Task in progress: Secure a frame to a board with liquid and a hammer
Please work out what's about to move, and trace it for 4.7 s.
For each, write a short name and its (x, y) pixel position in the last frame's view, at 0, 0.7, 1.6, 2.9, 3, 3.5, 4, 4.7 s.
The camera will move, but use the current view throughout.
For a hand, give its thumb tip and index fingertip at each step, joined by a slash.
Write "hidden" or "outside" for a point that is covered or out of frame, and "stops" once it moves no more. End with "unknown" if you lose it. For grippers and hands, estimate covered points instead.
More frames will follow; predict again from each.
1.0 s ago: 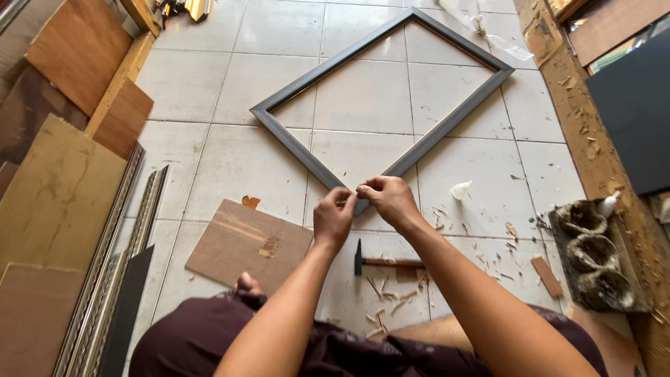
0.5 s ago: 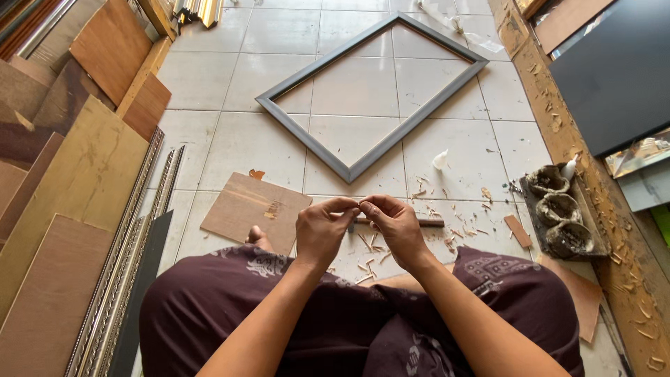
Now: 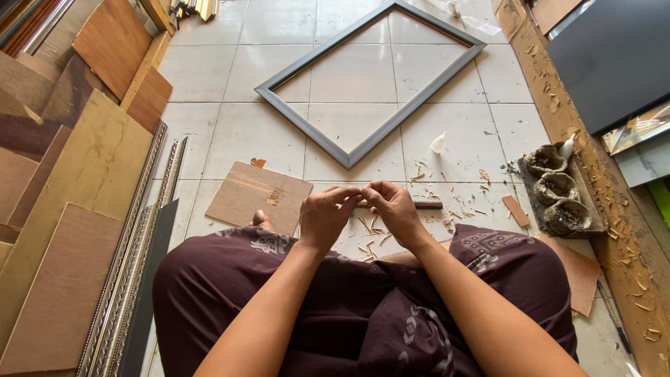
small hammer with wooden handle: (403, 204) (403, 204) (403, 204) (403, 204) (403, 204) (403, 204) (403, 204) (395, 190)
tiny metal nail: (362, 192) (365, 187) (366, 185) (351, 142) (351, 145) stops
left hand: (359, 195)/(361, 190) (363, 189)/(361, 186) (365, 189)/(365, 180) (335, 157)/(342, 147) (333, 164)/(339, 152) (334, 164)/(338, 151) (334, 163)/(338, 151) (339, 162)/(341, 167)
right hand: (362, 188)/(361, 189) (366, 180)/(360, 192) (369, 182)/(359, 185) (355, 147)/(349, 139) (354, 152)/(349, 136) (355, 151)/(350, 133) (355, 152)/(351, 133) (374, 190)/(370, 187)

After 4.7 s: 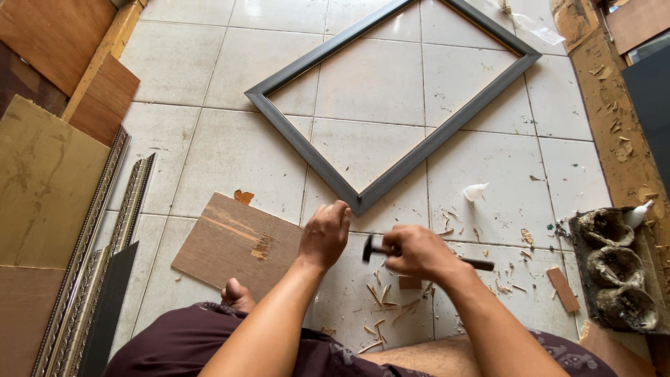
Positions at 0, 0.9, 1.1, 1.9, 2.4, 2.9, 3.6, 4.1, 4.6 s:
small hammer with wooden handle: (414, 256) (383, 214) (386, 204) (386, 202) (381, 207) (381, 212) (381, 209) (406, 254) (400, 251)
left hand: (345, 212)/(347, 217) (362, 231)/(361, 204) (362, 232)/(361, 204) (362, 232)/(361, 205) (362, 232)/(360, 204) (363, 232)/(360, 204) (361, 232)/(359, 203) (319, 193)/(314, 197) (356, 208)/(355, 215)
right hand: (388, 260)/(383, 253) (373, 207)/(368, 186) (377, 200)/(373, 174) (377, 202)/(376, 180) (369, 203)/(364, 185) (370, 207)/(366, 190) (370, 205)/(368, 190) (387, 241)/(389, 243) (388, 186)/(386, 196)

